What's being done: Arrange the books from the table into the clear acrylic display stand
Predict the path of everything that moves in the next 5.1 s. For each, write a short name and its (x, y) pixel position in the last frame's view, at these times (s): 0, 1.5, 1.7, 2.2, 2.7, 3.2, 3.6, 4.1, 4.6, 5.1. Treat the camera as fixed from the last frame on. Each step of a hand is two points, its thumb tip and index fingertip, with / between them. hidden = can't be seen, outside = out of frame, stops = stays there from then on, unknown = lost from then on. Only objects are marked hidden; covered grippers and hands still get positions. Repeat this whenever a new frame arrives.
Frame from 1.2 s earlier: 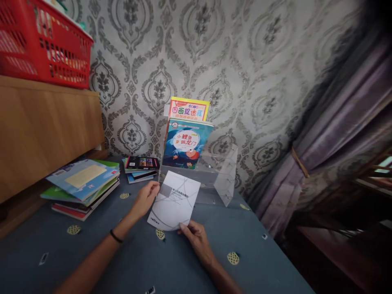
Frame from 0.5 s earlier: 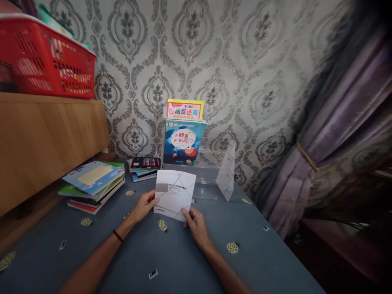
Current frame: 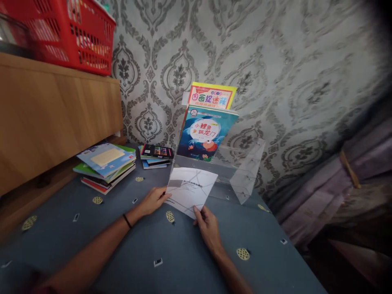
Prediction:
white booklet with grey line pattern: (190, 191) (228, 182) (230, 182) (230, 182) (229, 183) (228, 183) (225, 183) (224, 182) stops
left hand: (171, 194)/(173, 197) (162, 154)/(159, 154) (162, 149)/(158, 151) (158, 155)/(158, 154) (156, 154)/(157, 152) (153, 153)/(157, 151) (150, 160)/(157, 154) (147, 153)/(153, 149) (149, 155)/(153, 152) (149, 161)/(154, 155)
right hand: (193, 206)/(191, 211) (220, 202)/(218, 209) (221, 203)/(219, 210) (220, 202)/(218, 210) (220, 202)/(218, 210) (220, 202)/(218, 210) (219, 203)/(218, 213) (219, 203)/(218, 211) stops

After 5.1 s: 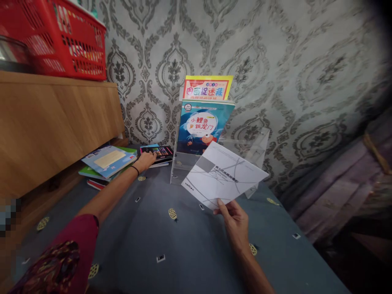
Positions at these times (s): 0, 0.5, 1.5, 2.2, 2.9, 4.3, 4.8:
white booklet with grey line pattern: (222, 176) (217, 178) (222, 127) (252, 163) (259, 140) (218, 137) (224, 141)
left hand: (150, 161)/(155, 154) (152, 155)/(155, 154) (189, 132)/(187, 137) (183, 120)/(186, 110) (183, 113)/(189, 99) (193, 133)/(192, 136) (195, 133)/(198, 136)
right hand: (216, 198)/(216, 205) (215, 199)/(213, 202) (228, 144)/(228, 148) (256, 153)/(252, 150) (265, 162)/(259, 166) (228, 136)/(222, 136) (230, 138)/(226, 135)

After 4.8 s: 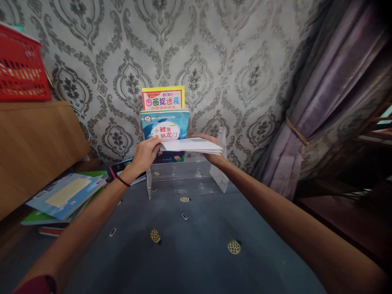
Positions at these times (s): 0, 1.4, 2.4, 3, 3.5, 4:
white booklet with grey line pattern: (189, 146) (181, 140) (179, 143) (179, 141) (185, 131) (186, 130)
left hand: (160, 144)/(164, 146) (156, 142)/(158, 146) (155, 143)/(156, 148) (154, 148)/(155, 150) (152, 150)/(152, 155) (152, 155)/(154, 153)

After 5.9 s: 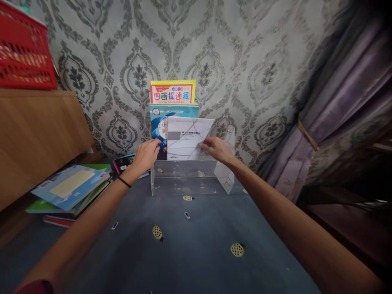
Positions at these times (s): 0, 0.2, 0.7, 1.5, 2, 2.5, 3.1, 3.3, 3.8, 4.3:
white booklet with grey line pattern: (187, 138) (187, 138) (183, 137) (173, 135) (172, 136) stops
left hand: (158, 147)/(162, 144) (163, 143)/(166, 141) (161, 141)/(163, 143) (152, 142)/(153, 144) (152, 142)/(152, 145) (152, 142)/(152, 143) (152, 143)/(152, 144) (152, 138)/(151, 134) (151, 125)/(157, 114) (151, 124)/(158, 115)
right hand: (200, 145)/(199, 148) (200, 145)/(199, 148) (195, 146)/(193, 149) (191, 147)/(189, 147) (192, 147)/(188, 146) (193, 150)/(188, 147) (192, 151)/(186, 149) (192, 151)/(186, 149) (192, 130)/(182, 116) (187, 128)/(178, 119)

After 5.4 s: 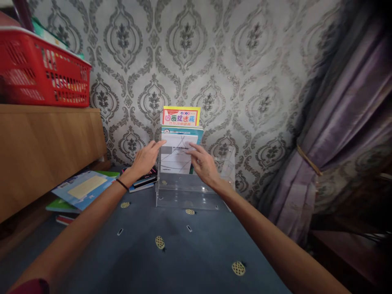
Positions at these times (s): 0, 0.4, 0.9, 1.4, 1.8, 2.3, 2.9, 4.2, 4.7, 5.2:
magenta book with purple firework cover: (145, 175) (145, 175) (145, 175) (137, 173) (139, 167) (138, 198) (137, 273) (144, 269) (144, 269) (150, 268)
left hand: (157, 150)/(164, 141) (146, 180)/(152, 178) (140, 180)/(136, 173) (134, 181)/(136, 179) (135, 169)/(138, 166) unknown
right hand: (192, 158)/(182, 155) (188, 172)/(180, 170) (163, 233)/(155, 237) (163, 234)/(155, 239) (164, 235)/(155, 238) (163, 234)/(155, 239) (162, 233)/(156, 228) (158, 245)/(156, 227) (159, 240)/(157, 226) (170, 223)/(165, 213)

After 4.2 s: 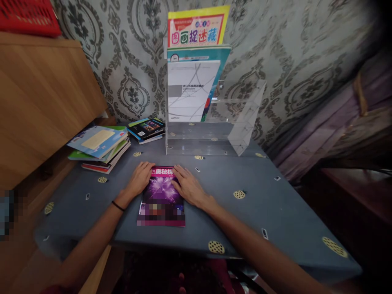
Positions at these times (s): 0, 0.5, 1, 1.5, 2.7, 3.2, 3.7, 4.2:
magenta book with purple firework cover: (162, 195) (162, 195) (165, 195) (165, 195) (153, 188) stops
left hand: (152, 169)/(156, 166) (158, 173)/(160, 167) (172, 182)/(179, 176) (176, 207)/(186, 200) (172, 190)/(172, 179) (136, 176)/(141, 168) (133, 170)/(137, 165) (136, 174)/(139, 167)
right hand: (171, 181)/(169, 170) (173, 179)/(169, 169) (182, 165)/(176, 159) (179, 169)/(173, 166) (182, 199)/(178, 194) (168, 196)/(163, 193) (138, 194)/(126, 194) (146, 213)/(135, 214)

